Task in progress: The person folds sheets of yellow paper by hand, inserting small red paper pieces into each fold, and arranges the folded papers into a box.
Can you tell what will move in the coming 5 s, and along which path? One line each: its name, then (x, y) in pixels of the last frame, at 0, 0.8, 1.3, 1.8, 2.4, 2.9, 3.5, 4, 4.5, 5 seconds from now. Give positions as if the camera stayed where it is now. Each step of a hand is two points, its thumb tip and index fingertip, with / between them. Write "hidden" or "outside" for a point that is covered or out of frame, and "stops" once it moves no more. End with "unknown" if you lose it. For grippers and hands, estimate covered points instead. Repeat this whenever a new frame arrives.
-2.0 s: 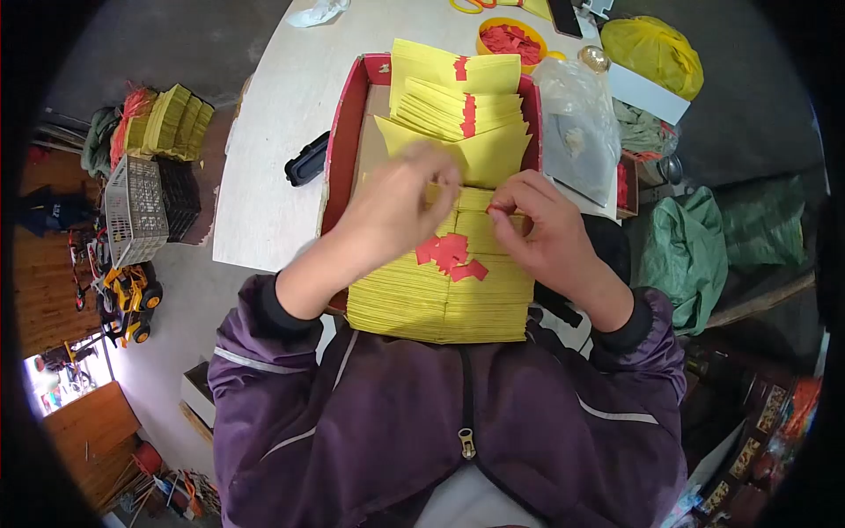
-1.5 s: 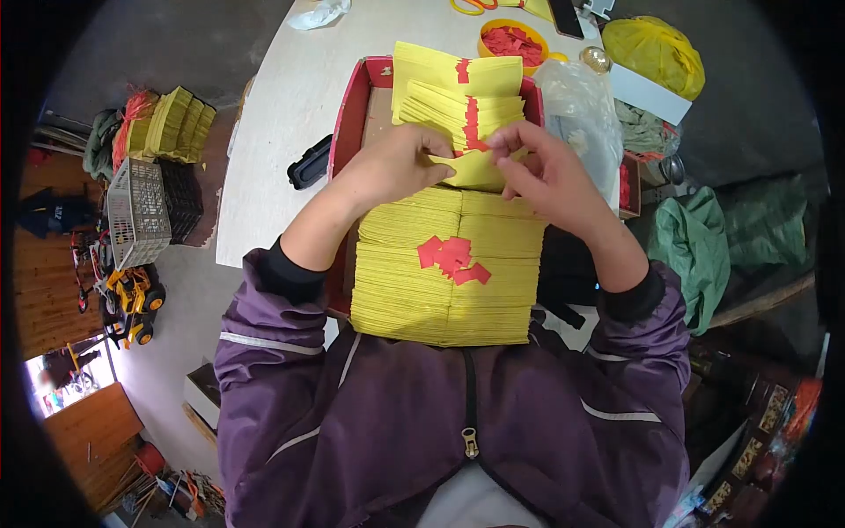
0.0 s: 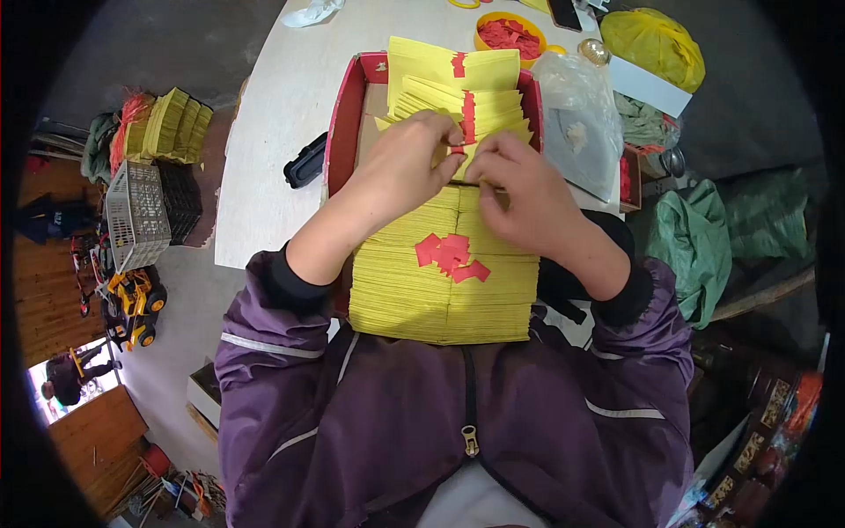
folded yellow paper sheet: (461, 165) (471, 147) hidden hidden hidden hidden hidden hidden hidden hidden
folded yellow paper sheet: hidden (466, 176) (467, 169) (454, 157) (454, 157) (454, 157) (459, 158) (475, 169) stops
small red paper piece: hidden hidden hidden (446, 243) (456, 217) (454, 201) (494, 179) (476, 146) (467, 164) (472, 159)
left hand: (449, 166)/(452, 154) (436, 173)/(442, 175) (451, 173)/(446, 170) (420, 178)/(425, 157) (450, 234)/(460, 219) (447, 216)/(458, 205) (418, 153)/(418, 140) (451, 174)/(450, 165) (452, 180)/(455, 171) (448, 171)/(459, 161)
right hand: (485, 189)/(483, 173) (491, 185)/(490, 172) (485, 161)/(482, 143) (473, 275)/(452, 254) (479, 254)/(457, 208) (481, 224)/(461, 192) (491, 195)/(490, 191) (504, 152)/(493, 149) (487, 171)/(476, 166) (484, 172)/(490, 147)

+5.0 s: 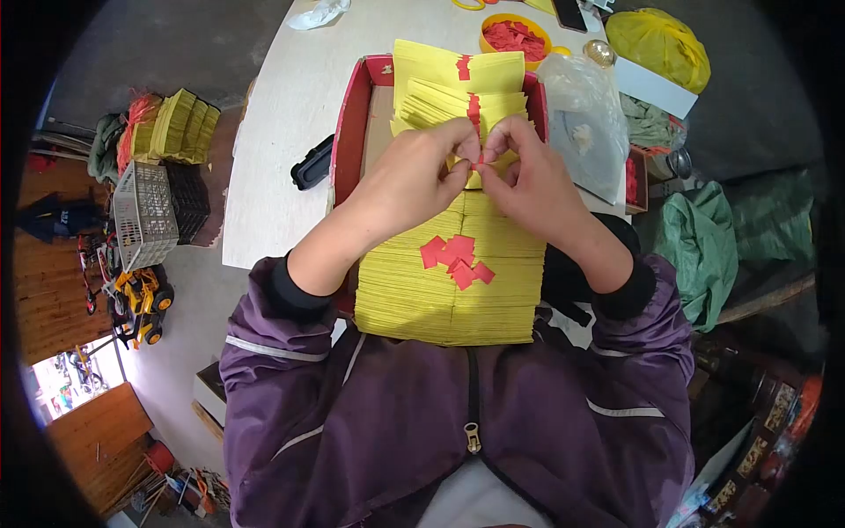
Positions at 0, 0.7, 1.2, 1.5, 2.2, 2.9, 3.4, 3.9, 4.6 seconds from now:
folded yellow paper sheet: (474, 176) (467, 165) (470, 152) (470, 152) hidden hidden hidden hidden hidden
small red paper piece: hidden hidden hidden hidden hidden hidden (457, 219) (493, 234) (489, 170)
left hand: (454, 174)/(464, 165) (443, 152)/(442, 136) (449, 185)/(453, 174) (449, 166)/(452, 162) (463, 179)/(460, 176) (435, 154)/(429, 146) (430, 219)/(436, 217) (443, 241)/(458, 236) (461, 187)/(465, 174)
right hand: (489, 175)/(495, 151) (485, 192)/(477, 189) (490, 182)/(488, 172) (493, 182)/(487, 163) (533, 153)/(536, 118) (524, 222)/(515, 201) (489, 254)/(460, 236) (491, 249)/(480, 236) (511, 175)/(500, 174)

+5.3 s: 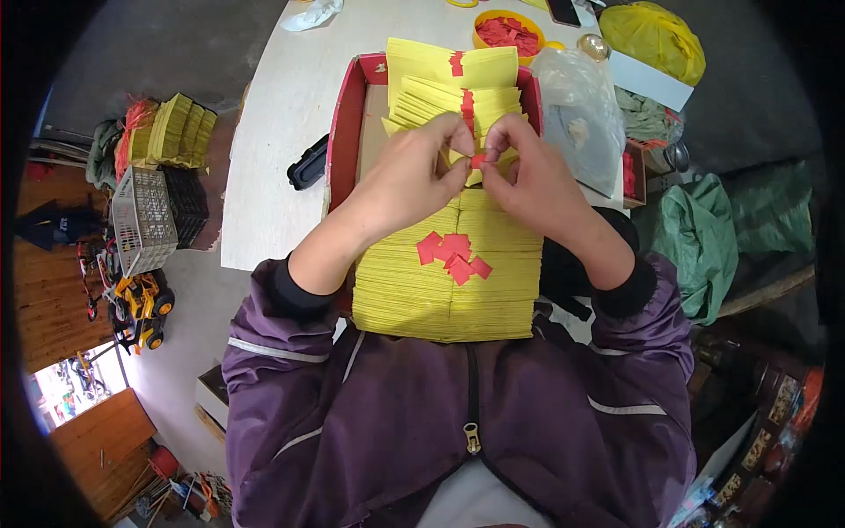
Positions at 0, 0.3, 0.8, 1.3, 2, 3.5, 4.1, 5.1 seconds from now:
folded yellow paper sheet: (474, 176) (473, 175) (461, 157) (457, 149) hidden hidden hidden hidden
folded yellow paper sheet: hidden hidden hidden (460, 173) (470, 171) (457, 155) (457, 155) (477, 173)
small red paper piece: (477, 161) (473, 167) (458, 146) (457, 138) hidden hidden hidden hidden
small red paper piece: hidden hidden hidden hidden hidden (465, 215) (474, 222) (482, 155)
left hand: (459, 166)/(464, 159) (454, 175)/(461, 165) (441, 157)/(447, 142) (436, 182)/(436, 177) (458, 177)/(452, 179) (442, 217)/(454, 220) (450, 222)/(461, 232) (456, 183)/(455, 169)
right hand: (490, 176)/(494, 150) (489, 177)/(493, 153) (486, 189)/(474, 181) (479, 173)/(479, 162) (484, 166)/(476, 143) (581, 162)/(589, 136) (514, 241)/(489, 229) (505, 155)/(499, 163)

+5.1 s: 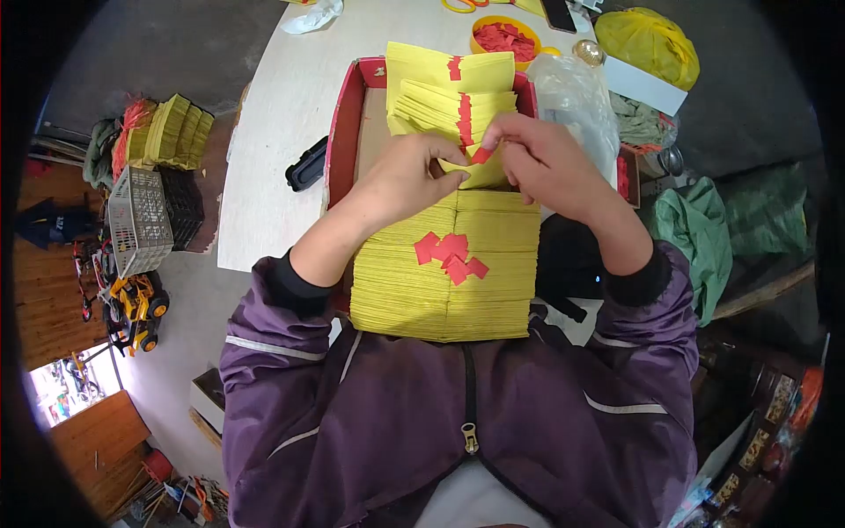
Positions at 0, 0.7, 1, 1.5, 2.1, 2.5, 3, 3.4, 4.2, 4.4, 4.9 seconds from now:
stack of folded yellow papers with red tabs: (457, 112) (457, 112) (457, 112) (457, 112) (457, 112) (463, 128) (462, 135) (469, 114) (465, 114) (464, 109) (470, 103)
folded yellow paper sheet: (475, 174) (471, 177) (471, 176) (467, 172) (474, 166) (461, 169) (461, 175) (466, 159) (464, 159) (464, 158) (471, 150)
small red paper piece: (481, 156) (474, 160) (473, 163) (464, 159) (460, 147) (460, 155) (460, 166) (469, 154) (462, 146) (462, 145) (474, 140)
left hand: (455, 184)/(454, 171) (448, 176)/(454, 168) (456, 174)/(457, 165) (450, 170)/(451, 158) (448, 187)/(444, 164) (407, 148)/(419, 99) (408, 154)/(430, 100) (404, 137)/(425, 90) (405, 136)/(430, 70) (415, 149)/(431, 89) (440, 145)/(442, 112)
right hand: (504, 156)/(498, 164) (486, 169)/(489, 150) (487, 173)/(492, 147) (491, 182)/(482, 158) (489, 173)/(482, 132) (510, 152)/(484, 89) (509, 146)/(479, 88) (518, 123)/(483, 65) (510, 122)/(485, 56) (515, 139)/(494, 76) (620, 144)/(625, 117)

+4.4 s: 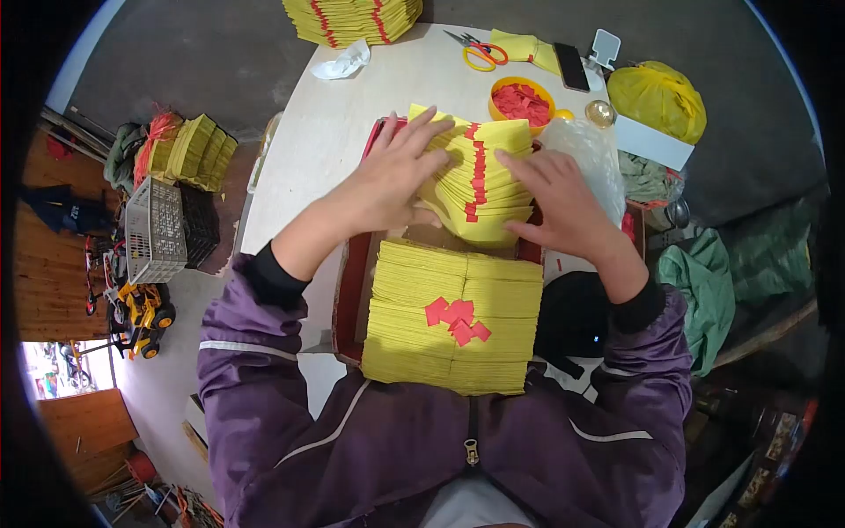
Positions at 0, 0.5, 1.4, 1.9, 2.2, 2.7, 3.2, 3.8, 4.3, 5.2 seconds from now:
folded yellow paper sheet: (473, 228) (479, 220) (474, 219) (469, 235) (469, 239) (469, 241) (469, 237) (473, 226) (479, 228) (475, 211)
small red paper piece: (471, 216) (483, 210) (467, 213) (464, 227) (464, 233) (467, 235) (468, 228) (473, 208) (487, 214) (482, 203)
left hand: (428, 215)/(447, 160) (451, 213)/(455, 182) (445, 220)/(457, 183) (446, 232)/(458, 192) (445, 233)/(456, 196) (446, 237)/(452, 211) (445, 232)/(452, 210) (447, 215)/(450, 188) (451, 205)/(453, 176) unknown
right hand: (521, 212)/(505, 152) (623, 207)/(629, 180) (594, 210)/(595, 184) (508, 213)/(493, 183) (502, 212)/(490, 185) (490, 223)/(488, 215) (493, 237)/(478, 201) (508, 207)/(493, 175) (522, 202)/(507, 171) (496, 267)/(484, 256)

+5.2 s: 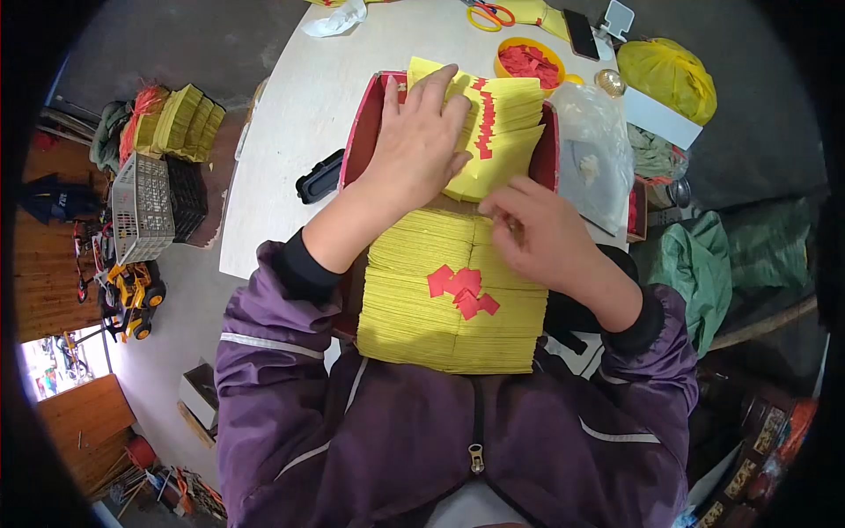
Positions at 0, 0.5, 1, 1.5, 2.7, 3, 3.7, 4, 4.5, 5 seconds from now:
folded yellow paper sheet: hidden (473, 198) (482, 201) (484, 198) (474, 180) (474, 180) (474, 180) (486, 180) (490, 184) (489, 189)
small red paper piece: hidden hidden hidden hidden hidden (461, 277) (463, 270) (504, 242) (517, 153) (498, 155)
right hand: (505, 230)/(492, 218) (492, 208)/(494, 204) (503, 211)/(504, 202) (508, 212)/(503, 188) (561, 232)/(554, 216) (495, 292)/(469, 277) (496, 284)/(476, 276) (504, 255)/(506, 249) (529, 179)/(524, 162) (510, 183)/(506, 152)

